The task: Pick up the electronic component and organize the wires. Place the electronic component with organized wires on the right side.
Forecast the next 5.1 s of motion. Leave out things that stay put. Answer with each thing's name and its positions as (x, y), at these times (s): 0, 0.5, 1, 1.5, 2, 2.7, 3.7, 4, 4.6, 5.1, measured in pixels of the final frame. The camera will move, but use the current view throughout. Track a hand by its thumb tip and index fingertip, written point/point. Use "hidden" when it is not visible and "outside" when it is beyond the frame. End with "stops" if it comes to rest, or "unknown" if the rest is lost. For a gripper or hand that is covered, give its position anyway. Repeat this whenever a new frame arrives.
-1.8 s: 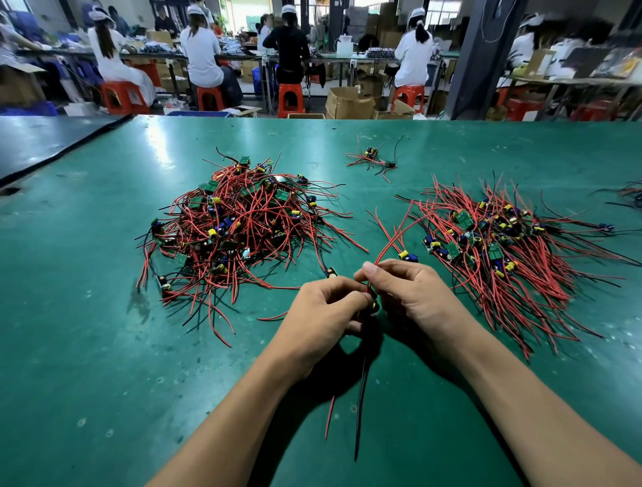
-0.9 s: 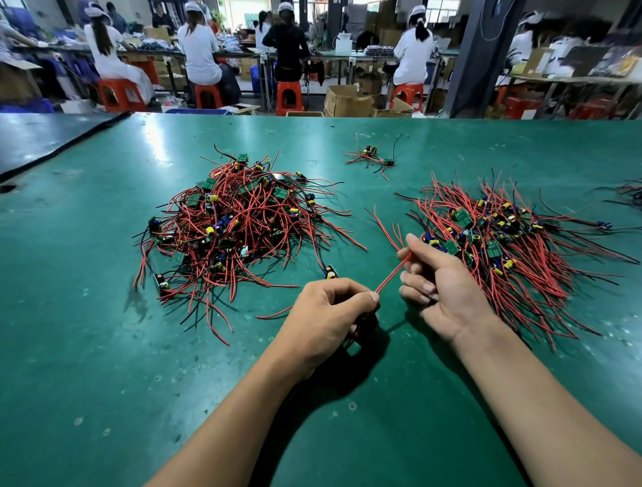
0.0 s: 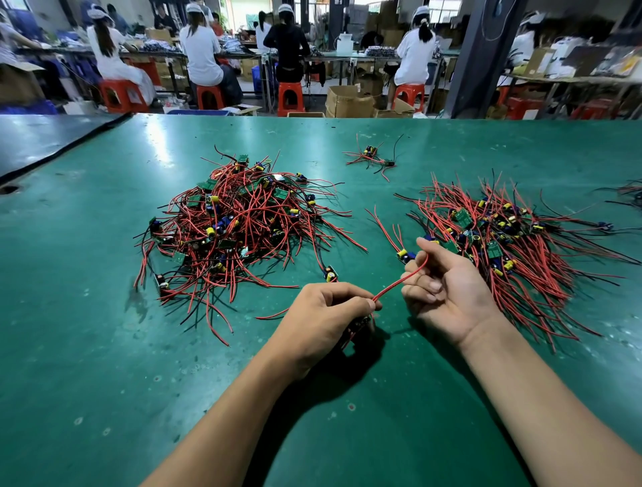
small circuit board with red and black wires: (359, 325) (354, 311) (361, 325) (356, 283) (365, 277) (404, 270) hidden hidden hidden hidden
small circuit board with red and black wires: (330, 274) (330, 274) (330, 274) hidden hidden (330, 279) (359, 277) (378, 265) (385, 259) (361, 287)
left hand: (372, 304)/(379, 311) (361, 291)/(371, 296) (378, 304)/(380, 315) (307, 240)/(352, 263) (320, 244)/(356, 255) (339, 290)/(334, 267) (357, 293)/(358, 283) (349, 275)/(339, 270) (336, 264)/(333, 263) (361, 276)/(359, 276)
right hand: (415, 238)/(421, 257) (353, 271)/(352, 285) (422, 236)/(413, 254) (421, 223)/(394, 242) (352, 279)/(359, 266) (370, 287)/(373, 284) (363, 266)/(354, 266) (379, 255)/(373, 254) (391, 252)/(382, 250) (358, 266)/(351, 265)

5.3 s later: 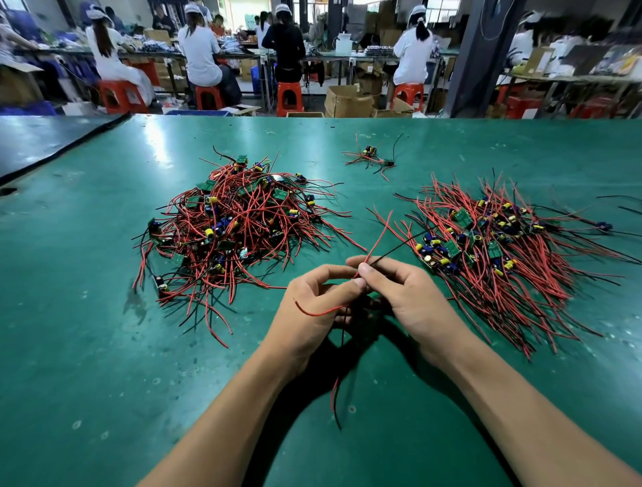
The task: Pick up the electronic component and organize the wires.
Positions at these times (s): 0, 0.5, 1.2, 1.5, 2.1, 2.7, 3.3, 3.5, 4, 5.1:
small circuit board with red and black wires: (359, 295) (353, 313) (350, 314) (350, 318) (346, 294) (342, 265) (359, 264) (355, 288) (372, 303) (364, 317)
left hand: (364, 285)/(367, 277) (365, 294)/(371, 305) (365, 301)/(369, 313) (369, 305)/(374, 313) (342, 267)/(355, 278) (338, 265)/(336, 251) (343, 275)/(347, 268) (358, 266)/(371, 301) (369, 294)/(375, 291) (367, 303)/(378, 307)
right hand: (359, 267)/(345, 268) (353, 282)/(349, 282) (415, 235)/(407, 250) (418, 236)/(417, 251) (382, 244)/(364, 265) (336, 290)/(352, 295) (365, 257)/(366, 277) (356, 277)/(359, 294) (358, 273)/(354, 278) (380, 255)/(385, 264)

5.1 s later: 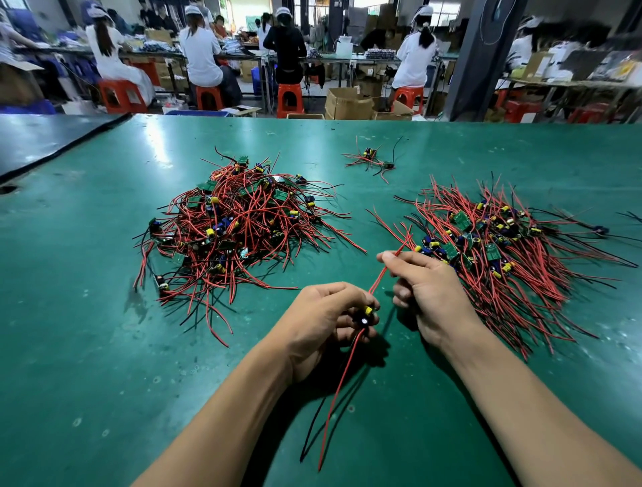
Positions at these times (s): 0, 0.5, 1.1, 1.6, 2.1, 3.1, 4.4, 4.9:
right hand: (380, 257)/(385, 265) (405, 242)/(398, 254) (409, 233)/(390, 249) (361, 262)/(354, 280) (386, 247)/(386, 266) (425, 233)/(426, 259) (359, 273)/(357, 286) (381, 263)/(386, 268)

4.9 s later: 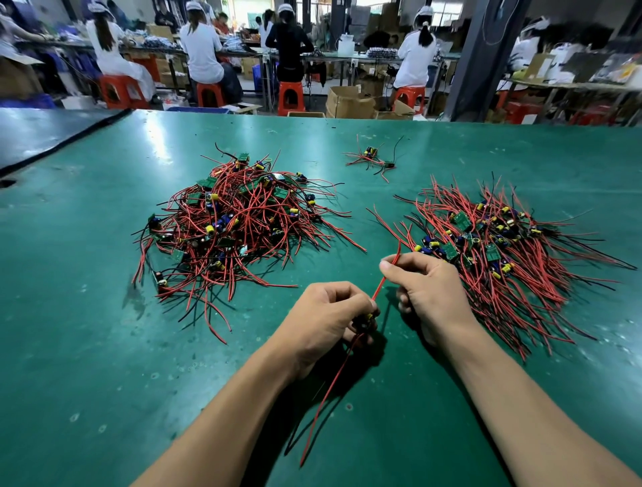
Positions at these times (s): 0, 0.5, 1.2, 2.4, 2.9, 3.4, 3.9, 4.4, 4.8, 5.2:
small circuit board with red and black wires: (361, 322) (360, 321) (360, 325) (358, 320) (359, 322) (359, 325) (360, 327) (351, 300) (352, 286) (422, 252)
left hand: (372, 308)/(376, 315) (371, 310)/(376, 317) (370, 310)/(374, 318) (363, 292)/(371, 300) (366, 298)/(368, 306) (372, 303)/(375, 312) (373, 305)/(375, 312) (322, 248)/(360, 275) (301, 236)/(346, 249) (314, 243)/(360, 262)
right hand: (380, 262)/(385, 267) (401, 247)/(407, 266) (419, 230)/(418, 252) (361, 286)/(345, 283) (362, 277)/(353, 276) (382, 260)/(372, 257) (397, 252)/(388, 247) (392, 241)/(383, 253) (340, 280)/(350, 263) (413, 260)/(424, 237)

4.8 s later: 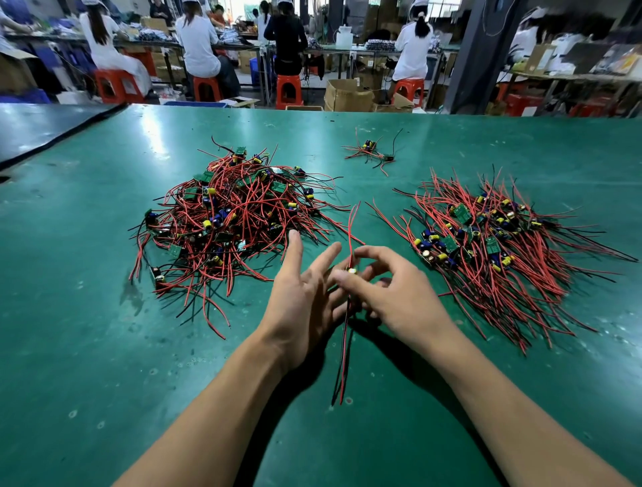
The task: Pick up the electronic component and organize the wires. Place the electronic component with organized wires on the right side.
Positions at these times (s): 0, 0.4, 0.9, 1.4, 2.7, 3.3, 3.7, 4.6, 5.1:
small circuit board with red and black wires: (351, 280) (422, 246) (411, 250) stops
small circuit board with red and black wires: hidden hidden (271, 234) (273, 261) (368, 259) (355, 271) (356, 271) (366, 306) (352, 302)
left hand: (300, 231)/(345, 244) (313, 238)/(360, 257) (287, 261)/(284, 241) (288, 261)/(288, 253) (379, 321)/(383, 315) (344, 251)/(374, 278) (359, 277)/(360, 276) (364, 300)/(372, 301) (357, 286)/(368, 288)
right hand: (339, 275)/(349, 257) (413, 254)/(424, 231) (358, 278)/(362, 270) (370, 275)/(373, 268) (359, 273)/(362, 249) (364, 278)/(344, 261) (364, 271)/(340, 258) (356, 280)/(356, 275) (355, 274)/(356, 272)

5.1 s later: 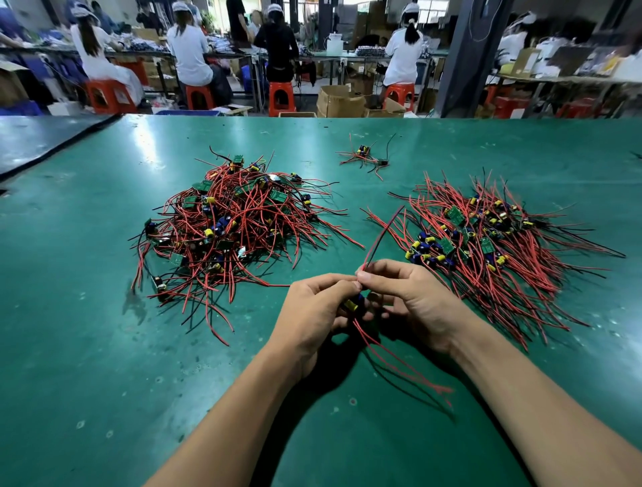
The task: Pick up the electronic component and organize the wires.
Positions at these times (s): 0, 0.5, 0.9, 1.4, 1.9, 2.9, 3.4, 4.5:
small circuit board with red and black wires: (354, 304) (354, 302) (357, 305) (356, 307) (356, 309) (358, 309) (358, 311) (355, 285)
left hand: (358, 289)/(369, 290) (357, 284)/(368, 288) (362, 289)/(371, 295) (365, 291)/(373, 299) (365, 294)/(375, 303) (366, 297)/(378, 304) (367, 298)/(379, 307) (335, 255)/(355, 271)
right hand: (356, 276)/(357, 275) (357, 280)/(351, 275) (373, 261)/(367, 260) (395, 246)/(386, 255) (414, 241)/(408, 248) (384, 254)/(382, 256) (408, 238)/(401, 256) (404, 235)/(385, 252)

